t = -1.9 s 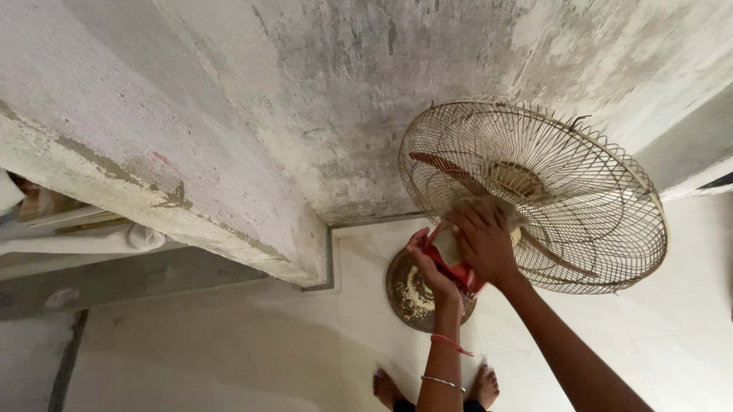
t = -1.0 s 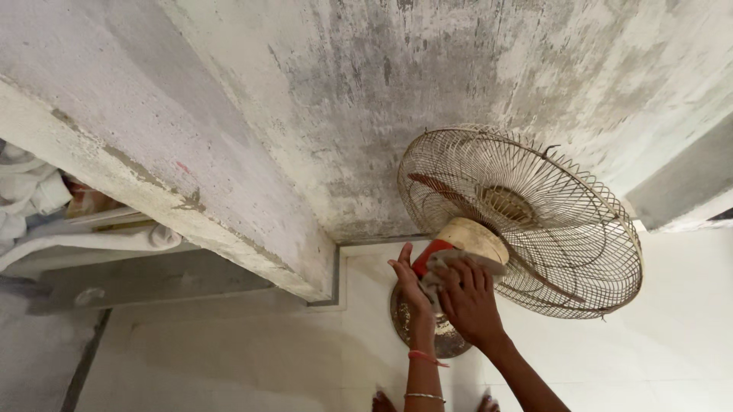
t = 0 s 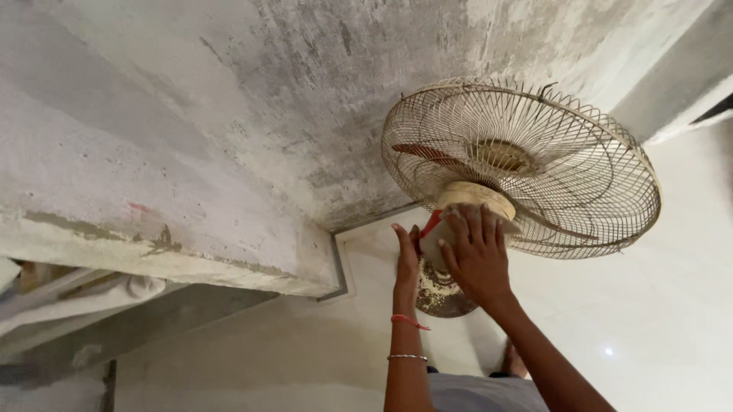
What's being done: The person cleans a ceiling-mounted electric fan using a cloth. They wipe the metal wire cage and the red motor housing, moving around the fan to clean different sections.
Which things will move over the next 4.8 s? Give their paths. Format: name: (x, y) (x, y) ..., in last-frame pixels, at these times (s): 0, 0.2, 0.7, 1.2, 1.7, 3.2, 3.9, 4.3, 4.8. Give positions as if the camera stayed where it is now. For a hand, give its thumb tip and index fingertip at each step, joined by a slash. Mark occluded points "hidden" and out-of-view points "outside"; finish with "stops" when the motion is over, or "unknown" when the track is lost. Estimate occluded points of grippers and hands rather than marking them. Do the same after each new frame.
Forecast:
grey-beige cleaning cloth: (458, 229) (456, 210) (466, 204) (474, 238) (456, 191) (468, 232) (460, 193) (471, 233) (462, 203)
wire-cage pedestal fan with red motor housing: (487, 191) (493, 187) (501, 185) (491, 188) (465, 176) (488, 191) (500, 186) (486, 182) (481, 188)
left hand: (394, 225)/(419, 223) (406, 219)/(431, 219) (381, 232)/(410, 229) (407, 221)/(428, 215) (458, 223)/(436, 197) (427, 215)/(440, 200) (451, 215)/(434, 196) (435, 207)/(432, 203) (429, 211)/(430, 205)
right hand: (444, 243)/(453, 212) (448, 212)/(458, 185) (433, 231)/(445, 222) (436, 262)/(437, 236) (456, 195)/(479, 182) (458, 254)/(484, 228) (454, 209)/(459, 185) (473, 262)/(471, 229) (455, 235)/(441, 208)

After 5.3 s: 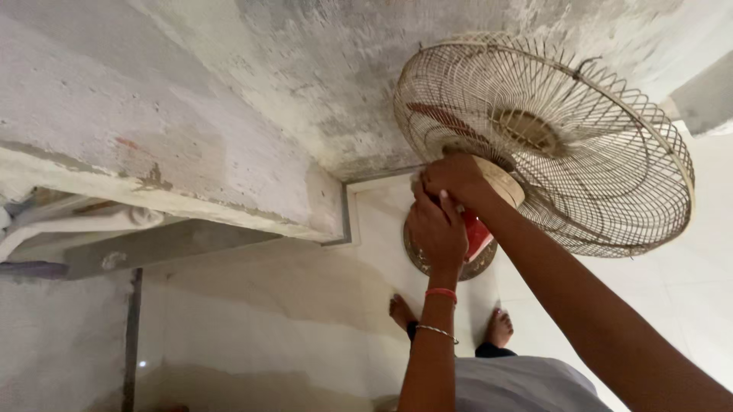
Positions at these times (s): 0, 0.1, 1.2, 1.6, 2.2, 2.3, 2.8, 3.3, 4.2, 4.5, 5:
grey-beige cleaning cloth: (426, 179) (420, 179) (478, 193) (446, 183) (476, 201) (488, 216) (473, 159) (467, 162) (459, 164) (454, 179) (449, 200)
wire-cage pedestal fan with red motor housing: (504, 167) (500, 167) (516, 174) (514, 171) (509, 174) (510, 177) (516, 173) (517, 172) (515, 174) (511, 177) (525, 179)
left hand: (445, 191)/(417, 177) (441, 190)/(417, 173) (432, 198)/(427, 187) (436, 198)/(428, 185) (429, 196)/(418, 182) (429, 198)/(417, 183) (432, 197)/(422, 181) (434, 196)/(423, 182) (431, 197)/(425, 184) (430, 198)/(421, 186) (409, 202)/(413, 198)
right hand: (428, 175)/(435, 169) (427, 175)/(436, 171) (464, 204)/(474, 185) (434, 171)/(445, 164) (474, 215)/(478, 193) (484, 232)/(491, 210) (445, 179)/(454, 167) (448, 169)/(462, 167) (449, 168)/(462, 171) (438, 176)/(448, 181) (435, 217)/(431, 198)

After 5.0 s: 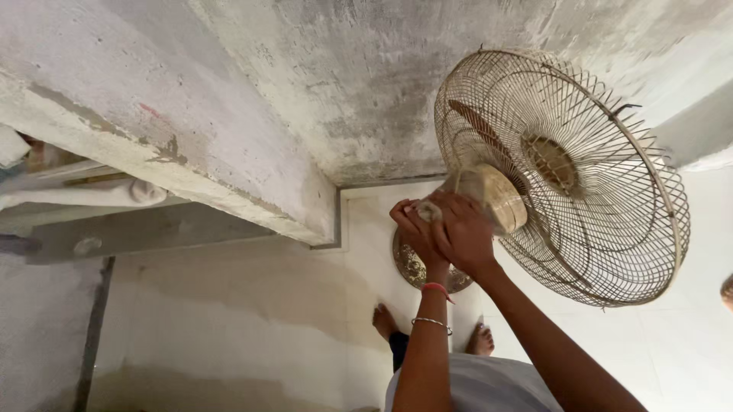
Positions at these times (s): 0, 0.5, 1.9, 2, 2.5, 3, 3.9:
grey-beige cleaning cloth: (449, 204) (441, 208) (444, 199) (426, 213) (427, 220) (426, 230) (422, 222)
left hand: (407, 204)/(410, 200) (389, 204)/(400, 195) (443, 209)/(431, 198) (441, 229)/(429, 218) (442, 239)/(428, 224) (436, 246)/(434, 230) (445, 234)/(437, 224)
right hand: (434, 219)/(431, 201) (436, 214)/(434, 200) (476, 175)/(475, 184) (473, 172)/(474, 181) (470, 171)/(474, 179) (483, 174)/(486, 184) (473, 165)/(481, 178)

